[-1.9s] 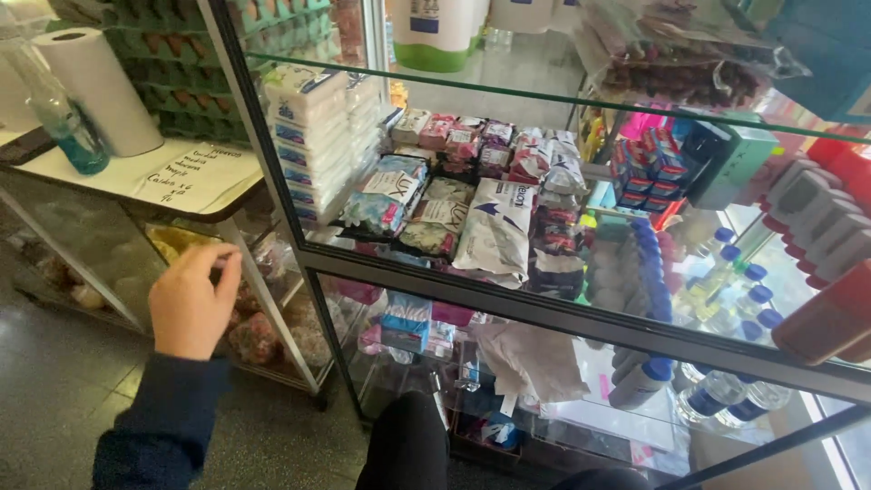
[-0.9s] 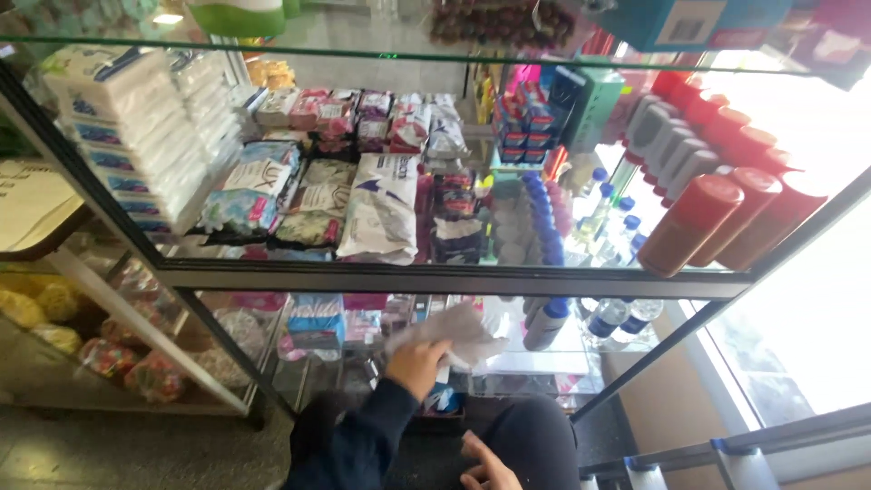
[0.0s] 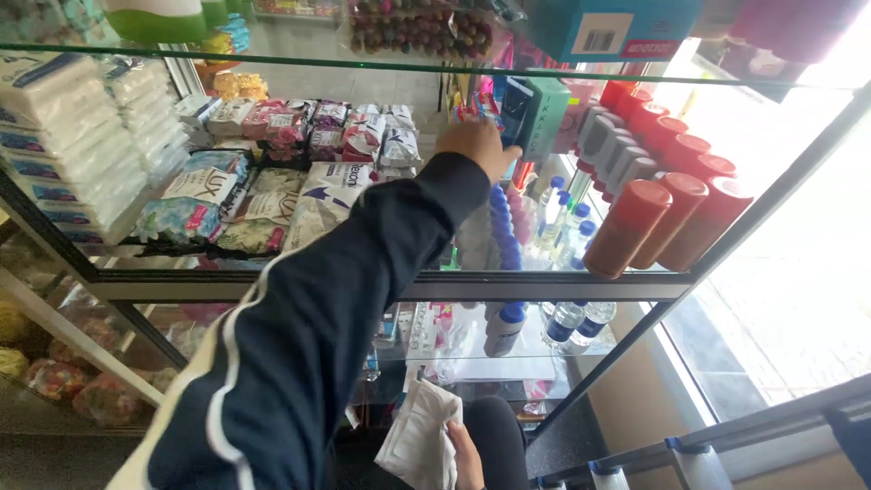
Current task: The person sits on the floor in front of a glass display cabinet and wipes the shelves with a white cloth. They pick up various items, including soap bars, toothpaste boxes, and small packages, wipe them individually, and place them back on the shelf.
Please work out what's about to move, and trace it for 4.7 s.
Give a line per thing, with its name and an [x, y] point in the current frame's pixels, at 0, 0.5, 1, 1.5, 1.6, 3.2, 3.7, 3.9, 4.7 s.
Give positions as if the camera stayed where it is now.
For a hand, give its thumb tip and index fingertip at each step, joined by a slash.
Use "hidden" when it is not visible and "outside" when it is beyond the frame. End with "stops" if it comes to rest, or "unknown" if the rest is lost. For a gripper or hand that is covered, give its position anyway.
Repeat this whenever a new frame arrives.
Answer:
white cloth: [421, 433] [432, 431] [447, 428] [471, 424] [470, 420] [449, 467] [450, 454] [459, 450] [508, 426]
Colgate toothpaste box: hidden hidden [505, 351] [452, 404] [448, 404] [382, 329] [382, 334] [382, 335] [383, 344]
Colgate toothpaste box: [471, 134] [471, 134] [471, 134] [471, 134] [471, 134] [471, 134] [471, 134] [477, 154] [525, 318]
left hand: [521, 154]/[486, 139] [484, 121]/[468, 108] [466, 408]/[467, 372] [442, 461]/[432, 411] [438, 451]/[425, 404] [397, 340]/[375, 303] [499, 176]/[500, 163] [493, 159]/[479, 131] [497, 383]/[491, 328]

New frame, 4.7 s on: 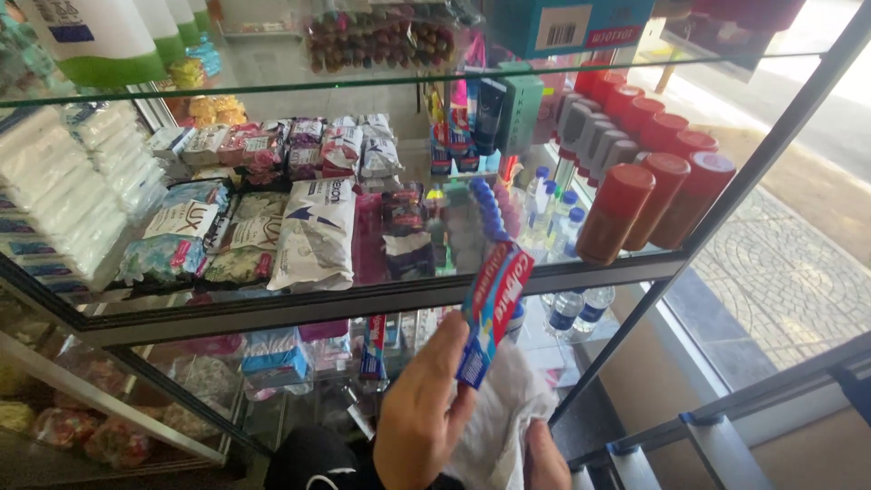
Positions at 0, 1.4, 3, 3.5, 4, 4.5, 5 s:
white cloth: [501, 415] [517, 420] hidden hidden [521, 387] [477, 396] [502, 396]
Colgate toothpaste box: [494, 310] [420, 383] hidden hidden [351, 342] stops
Colgate toothpaste box: [460, 132] [460, 132] hidden [448, 121] [489, 353] [472, 388] [476, 407]
left hand: [477, 377]/[462, 324] [393, 431]/[389, 408] [506, 146]/[492, 136] [484, 137]/[471, 130] [490, 420]/[499, 389] [445, 425]/[424, 391] [466, 458]/[457, 403]
right hand: [539, 423]/[517, 408] [536, 429]/[540, 420] unknown

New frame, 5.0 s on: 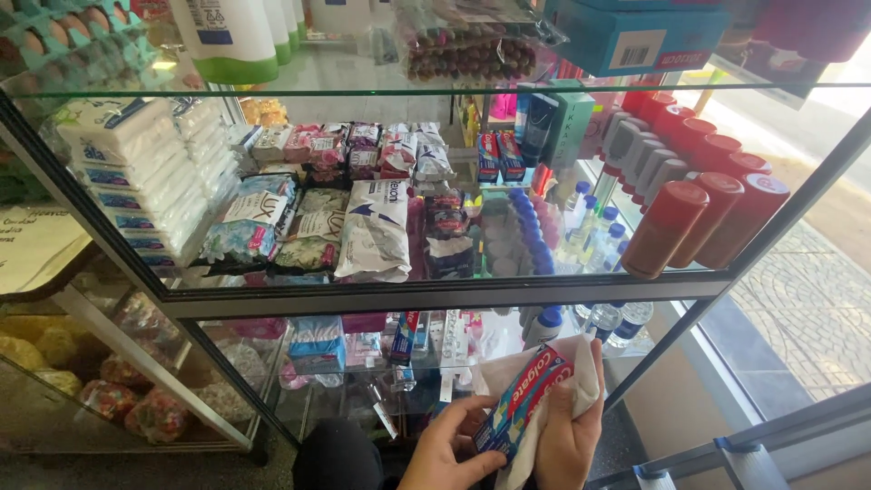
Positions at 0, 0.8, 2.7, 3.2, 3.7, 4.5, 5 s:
white cloth: [544, 395] [463, 430] [487, 452] [516, 431] [571, 390] [473, 478] [493, 483]
Colgate toothpaste box: [521, 402] [465, 369] hidden hidden [407, 327] stops
Colgate toothpaste box: [487, 157] [487, 157] [487, 157] [501, 223] [523, 328] [477, 384] [429, 342]
left hand: [508, 451]/[497, 400] [431, 387]/[465, 403] [504, 178]/[500, 173] [494, 158]/[483, 138] [501, 387]/[489, 328] [456, 417]/[444, 381] [443, 370]/[425, 348]
right hand: [565, 375]/[595, 346] [460, 463]/[456, 423] [513, 459]/[511, 449] unknown

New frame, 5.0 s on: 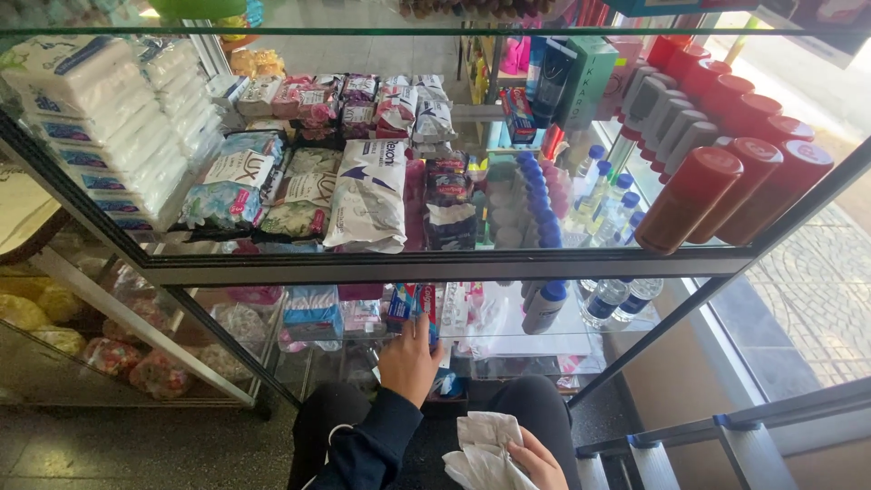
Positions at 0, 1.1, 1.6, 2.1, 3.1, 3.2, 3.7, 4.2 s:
white cloth: [487, 453] hidden hidden [533, 373] [479, 443] [464, 449] [473, 434] [474, 445]
Colgate toothpaste box: [426, 312] hidden hidden [429, 293] stops
Colgate toothpaste box: [517, 116] [517, 116] [513, 191] [505, 313] [507, 359] [488, 344] [441, 299] [441, 289]
left hand: [440, 340]/[423, 318] [561, 164]/[547, 158] [499, 116]/[491, 114] [475, 362]/[472, 308] [474, 392]/[467, 358] [465, 379]/[457, 350] [437, 327]/[429, 303] [439, 307]/[424, 292]

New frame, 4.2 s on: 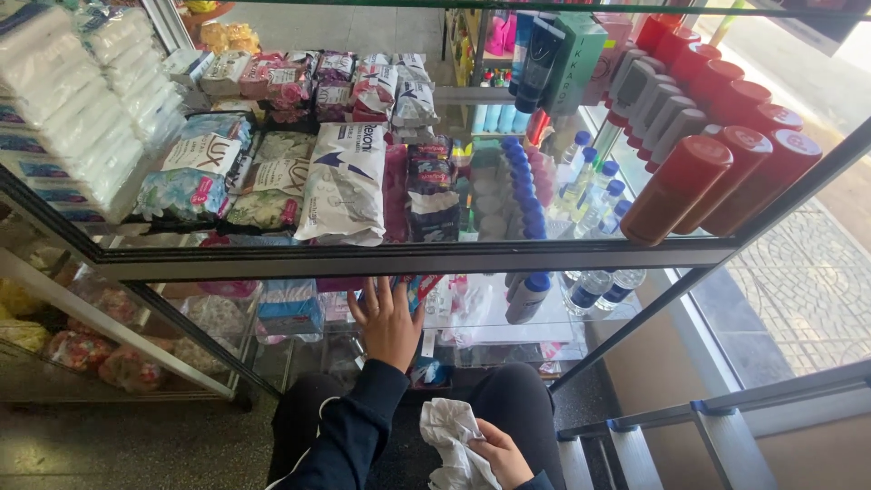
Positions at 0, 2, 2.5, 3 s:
white cloth: [456, 444] hidden hidden [521, 341]
dark navy tube: [538, 65] [541, 53] [539, 120] hidden
left hand: [419, 305]/[404, 291] [547, 86]/[521, 66] [542, 138]/[532, 115] [502, 370]/[517, 347]

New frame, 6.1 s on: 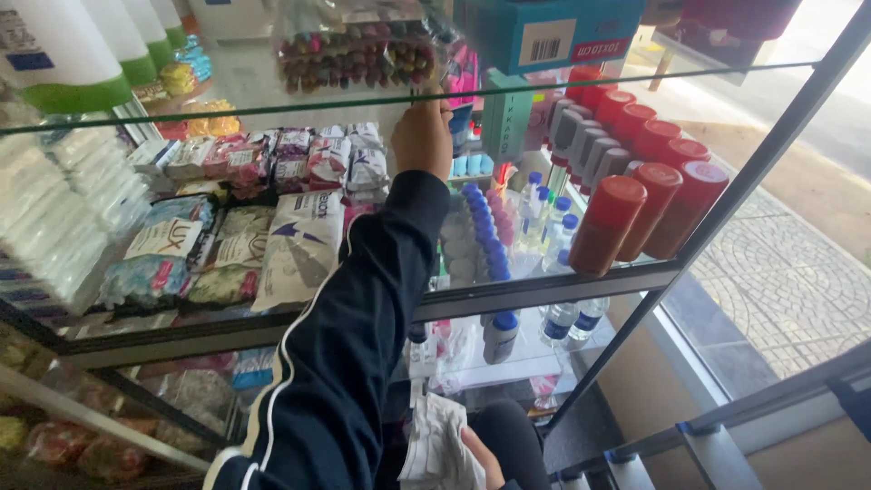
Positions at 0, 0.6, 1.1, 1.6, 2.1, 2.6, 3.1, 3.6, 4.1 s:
white cloth: hidden [459, 414] [459, 409] [468, 406] [485, 401] [581, 421] [506, 454] [477, 472] [491, 439]
blue tube: [457, 120] [446, 481] [464, 474] [444, 423] [441, 453] [422, 412] [398, 342] stops
left hand: [445, 114]/[443, 118] outside/[436, 421] [467, 483]/[467, 436] [457, 467]/[435, 420] outside/[421, 415] [434, 431]/[422, 392] [412, 351]/[385, 333] [422, 386]/[417, 366] [451, 420]/[453, 404]

